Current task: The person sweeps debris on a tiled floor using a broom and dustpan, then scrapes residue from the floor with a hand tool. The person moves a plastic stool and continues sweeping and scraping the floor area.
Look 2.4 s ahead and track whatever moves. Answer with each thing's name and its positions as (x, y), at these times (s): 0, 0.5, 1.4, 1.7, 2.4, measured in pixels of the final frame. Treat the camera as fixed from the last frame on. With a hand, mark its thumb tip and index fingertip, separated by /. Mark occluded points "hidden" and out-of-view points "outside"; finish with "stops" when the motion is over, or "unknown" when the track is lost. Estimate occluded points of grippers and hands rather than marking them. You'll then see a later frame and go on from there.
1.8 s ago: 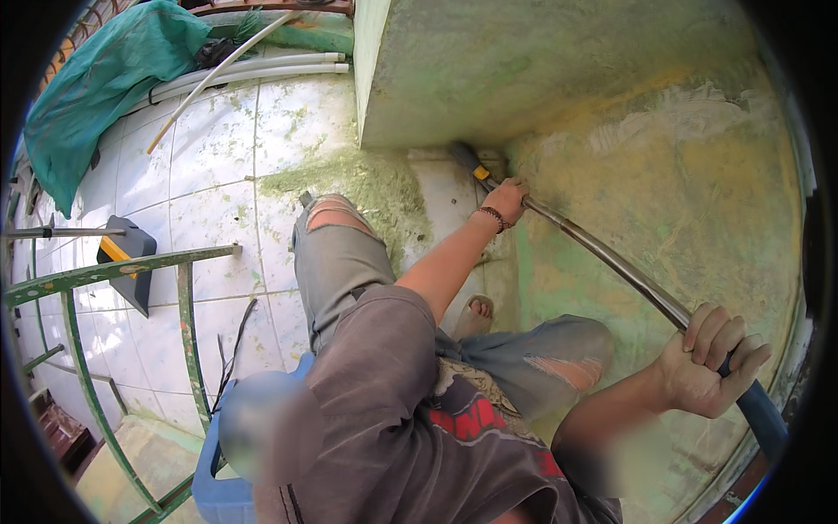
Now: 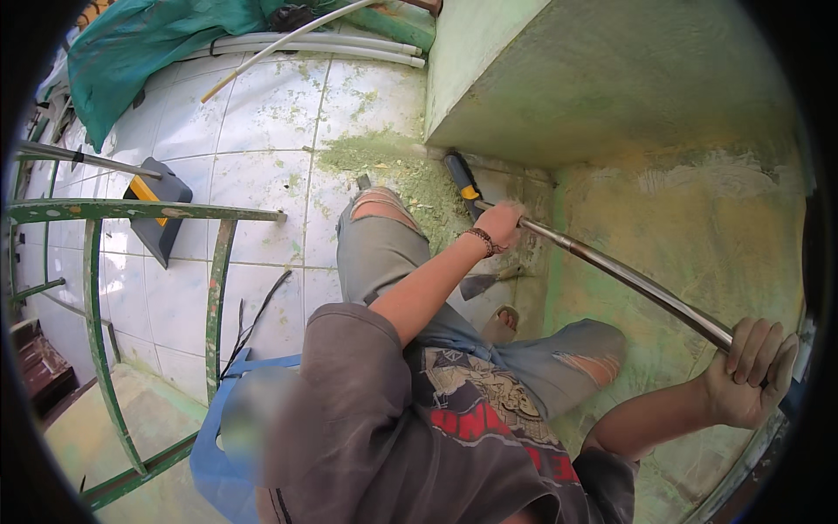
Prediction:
broom with metal handle and blue-yellow head: (550, 236) (375, 130) (499, 148) (445, 130) (496, 169)
left hand: (515, 230)/(518, 220) (356, 94)/(341, 101) (456, 130)/(443, 128) (402, 98)/(387, 100) (440, 145)/(434, 139)

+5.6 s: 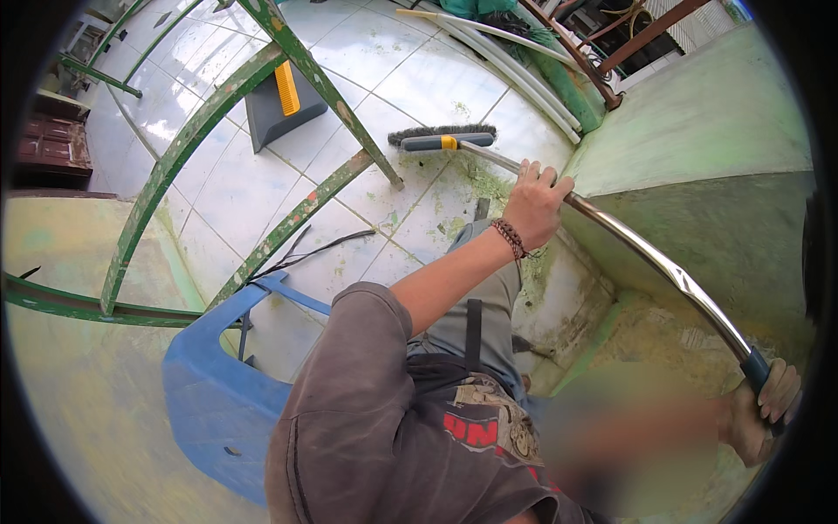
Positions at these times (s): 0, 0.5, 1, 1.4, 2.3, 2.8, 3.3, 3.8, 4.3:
broom with metal handle and blue-yellow head: (583, 207) (607, 231) (603, 195) (628, 303) (622, 269) (529, 195) (519, 68) (584, 133) (696, 212)
metal scraper with wooden handle: (526, 346) (526, 346) (526, 346) (526, 346) (526, 346) (517, 344) (518, 327) (722, 396) hidden
left hand: (551, 188)/(559, 181) (557, 198)/(562, 196) (544, 140)/(547, 141) (584, 263)/(586, 259) (586, 246)/(594, 237) (595, 130)/(599, 128) (552, 101)/(552, 91) (610, 87)/(568, 127) (722, 140)/(686, 191)

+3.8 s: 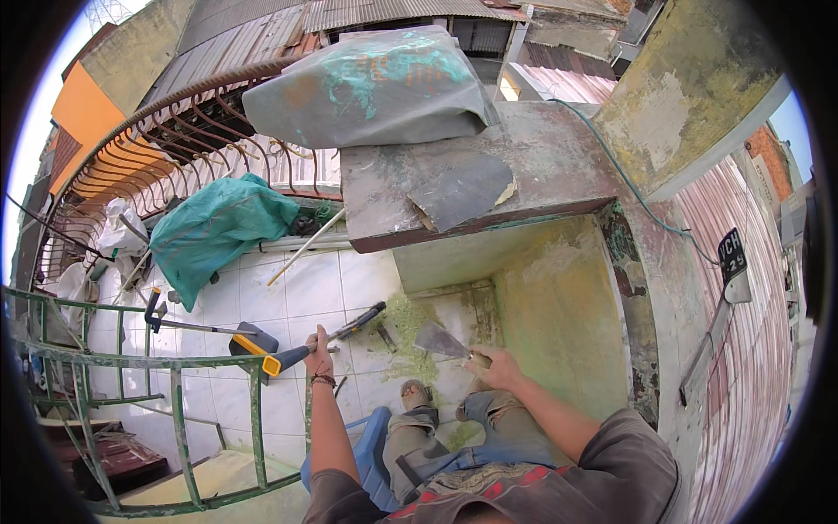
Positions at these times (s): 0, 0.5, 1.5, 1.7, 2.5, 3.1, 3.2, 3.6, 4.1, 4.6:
broom with metal handle and blue-yellow head: (327, 339) (331, 364) (482, 412) (484, 444) (468, 494) (433, 447) (433, 447) (451, 429) (514, 432) (441, 391)
metal scraper with wooden handle: (452, 346) (458, 171) (485, 177) (485, 177) hidden hidden hidden hidden hidden hidden
left hand: (319, 325)/(326, 337) (325, 346)/(331, 359) (478, 424)/(472, 417) (480, 470)/(481, 462) (490, 509)/(510, 506) outside outside (626, 518)/outside stops
right hand: (470, 364)/(473, 347) (494, 193)/(489, 168) (476, 451)/(462, 448) (487, 434)/(469, 430) (462, 492)/(456, 490) (423, 441)/(417, 440) (423, 441)/(417, 438) (444, 414)/(439, 414) (512, 429)/(515, 418) (447, 384)/(447, 377)

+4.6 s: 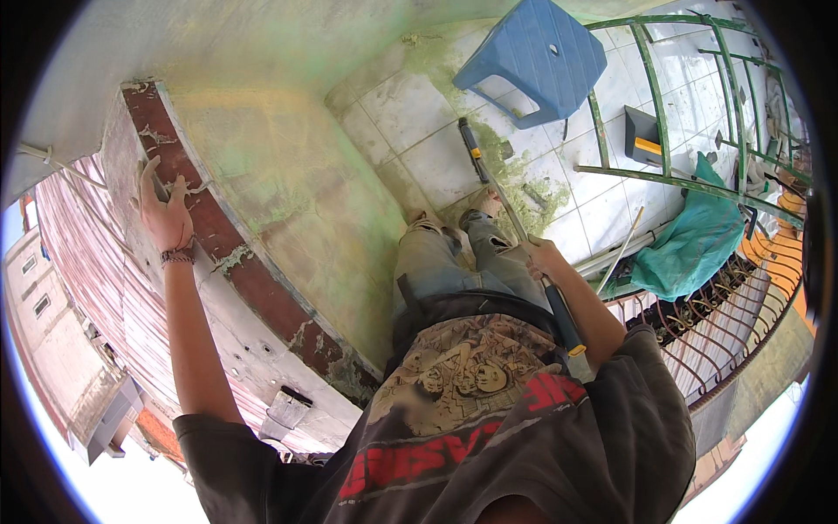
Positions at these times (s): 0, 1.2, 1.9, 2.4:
broom with metal handle and blue-yellow head: (516, 225) (513, 213) (525, 207) (588, 205)
blue plastic stool: (534, 63) (534, 63) (528, 56) (416, 85)
left hand: (176, 180)/(155, 160) (478, 102)/(500, 72) (513, 88)/(551, 67) (461, 127)/(444, 80)
right hand: (516, 240)/(513, 241) (518, 282)/(527, 266) (551, 290)/(553, 275) (622, 291)/(618, 273)

